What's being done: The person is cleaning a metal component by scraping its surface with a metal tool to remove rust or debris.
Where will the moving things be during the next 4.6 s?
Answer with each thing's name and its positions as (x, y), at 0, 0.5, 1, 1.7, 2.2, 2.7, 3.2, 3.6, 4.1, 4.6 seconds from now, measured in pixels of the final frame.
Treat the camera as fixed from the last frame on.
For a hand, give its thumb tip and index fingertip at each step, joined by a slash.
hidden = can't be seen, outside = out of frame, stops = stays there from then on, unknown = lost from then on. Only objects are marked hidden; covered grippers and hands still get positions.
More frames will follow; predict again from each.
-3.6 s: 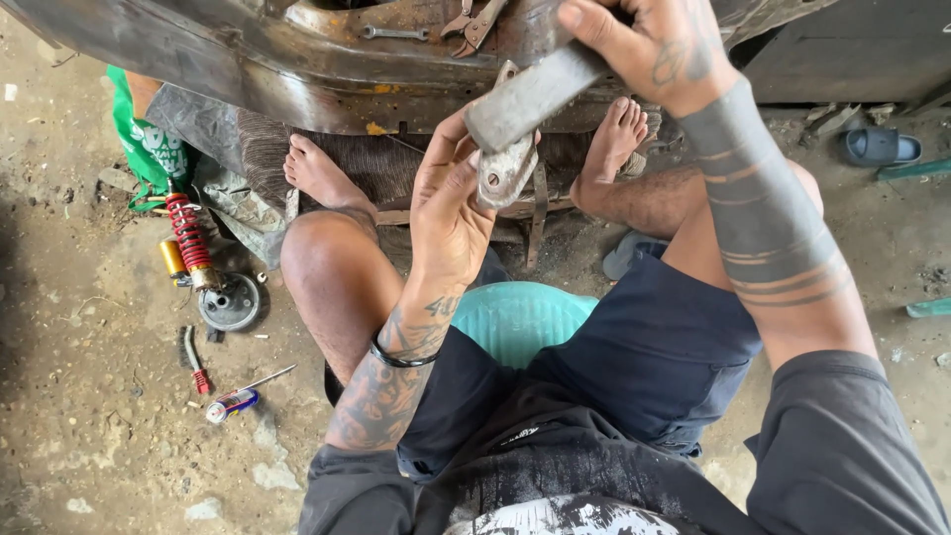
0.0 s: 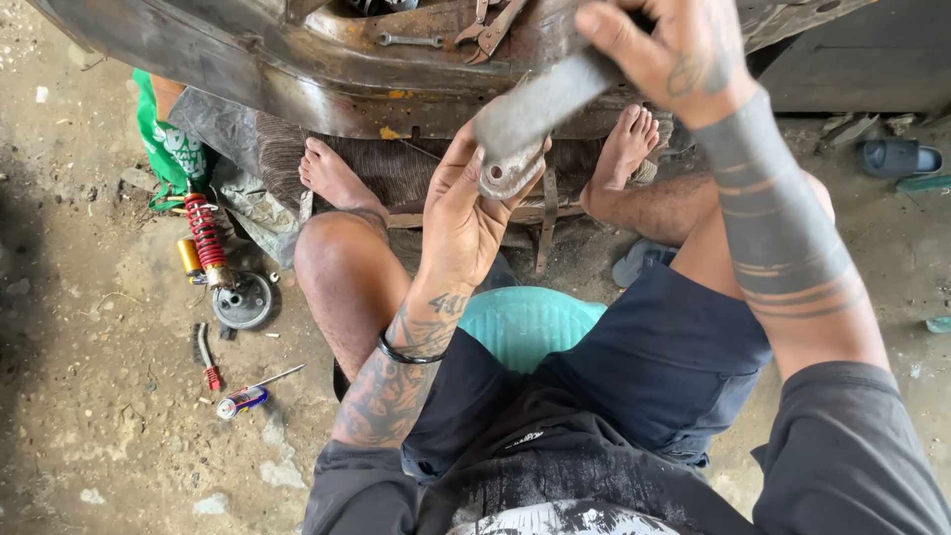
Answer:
flat steel scraper bar: hidden (545, 123) (544, 115) (544, 104) (540, 103) (553, 109) (544, 110) (547, 116) (567, 91) (561, 91)
oval metal flange with holes: (513, 153) (524, 180) (516, 152) (523, 161) (524, 154) (511, 172) (526, 161) (527, 175) (496, 163) (499, 166)

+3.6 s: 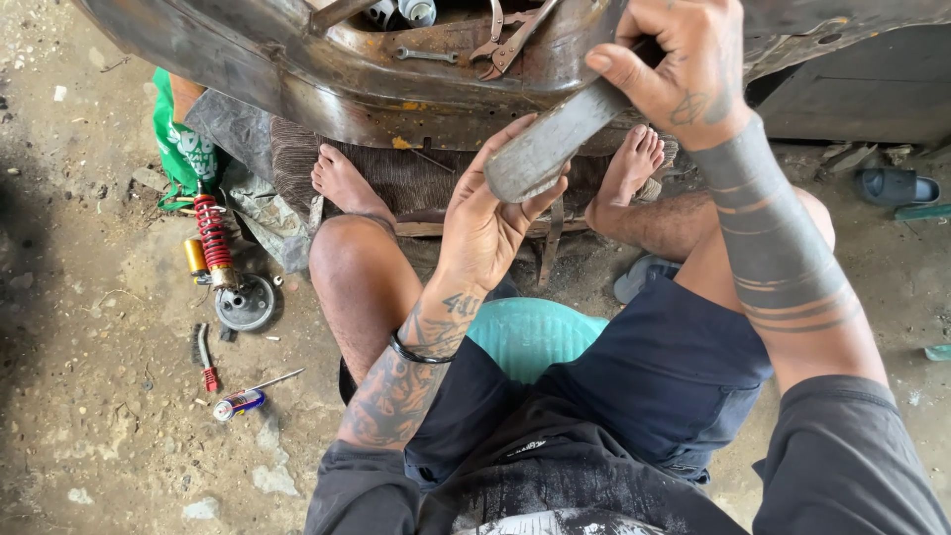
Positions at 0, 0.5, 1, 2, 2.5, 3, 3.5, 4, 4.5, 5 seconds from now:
flat steel scraper bar: (562, 132) (581, 110) (575, 110) (557, 131) (560, 110) (563, 121) (555, 128) (552, 110) (555, 114) (546, 120)
oval metal flange with holes: (541, 187) (511, 175) (514, 178) (537, 181) (512, 161) (517, 117) (518, 114) (510, 157) (503, 116) (506, 108)
left hand: (511, 166)/(527, 125) (507, 164)/(517, 116) (507, 163)/(516, 117) (510, 164)/(516, 118) (487, 152)/(502, 110) (492, 153)/(502, 108) (492, 152)/(498, 108) (486, 150)/(496, 106) stops
right hand: (600, 57)/(636, 63) (623, 40)/(662, 48) (616, 40)/(651, 51) (597, 57)/(632, 64) (596, 42)/(640, 50) (599, 44)/(646, 52) (596, 62)/(634, 60) (593, 50)/(635, 51) (592, 47)/(635, 50) (593, 62)/(634, 58)

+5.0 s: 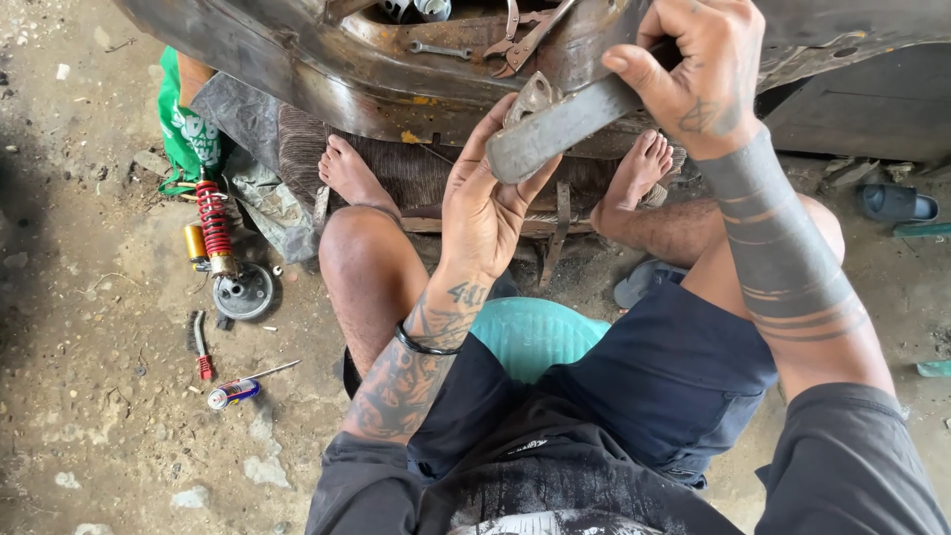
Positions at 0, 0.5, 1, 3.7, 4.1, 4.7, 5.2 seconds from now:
flat steel scraper bar: (566, 120) (561, 111) (564, 99) (686, 53) (688, 52) (663, 62) (640, 94)
oval metal flange with holes: (528, 107) (521, 156) (519, 150) (536, 167) (538, 171) (555, 167) (536, 160)
left hand: (501, 145)/(510, 103) (505, 148)/(510, 104) (504, 149)/(510, 111) (488, 195)/(519, 126) (492, 197)/(522, 127) (518, 188)/(540, 126) (507, 173)/(526, 116)
right hand: (619, 64)/(657, 63) (610, 56)/(652, 58) (611, 39)/(654, 53) outside/(780, 11) outside/(790, 16) outside/(781, 34) (707, 18)/(745, 36)

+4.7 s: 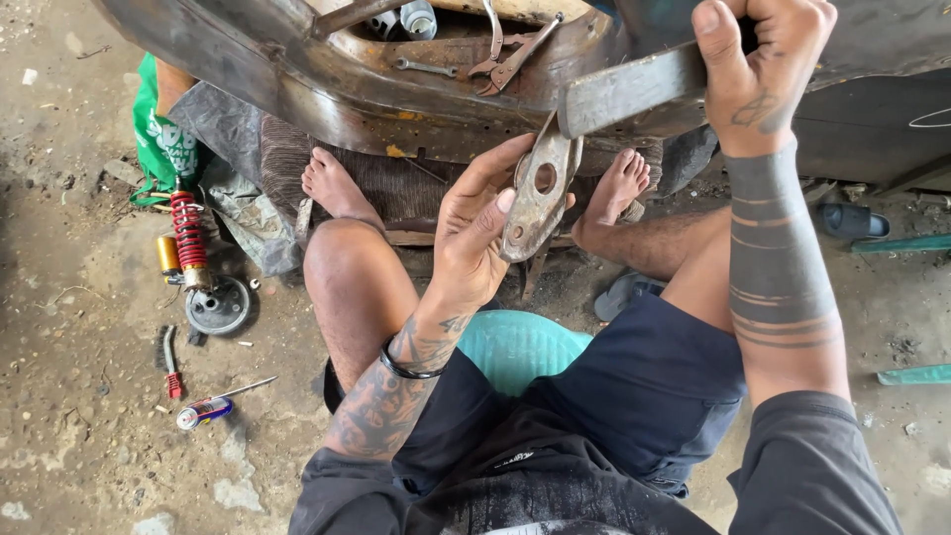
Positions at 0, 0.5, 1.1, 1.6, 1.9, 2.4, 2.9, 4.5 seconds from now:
flat steel scraper bar: (642, 85) (620, 114) (615, 114) (607, 103) (603, 96) (599, 116) (605, 90) (599, 91)
oval metal flange with holes: (542, 181) (524, 174) (521, 171) (515, 161) (510, 158) (508, 162) (508, 158) (501, 158)
left hand: (507, 201)/(528, 142) (496, 186)/(514, 132) (493, 181)/(512, 130) (487, 174)/(500, 123) (483, 171)/(495, 121) stops
right hand: (706, 17)/(748, 63) (682, 46)/(716, 63) (676, 56)/(705, 60) (668, 51)/(699, 58) (669, 46)/(697, 52) (655, 58)/(693, 73) (661, 35)/(685, 46) (656, 45)/(688, 70)

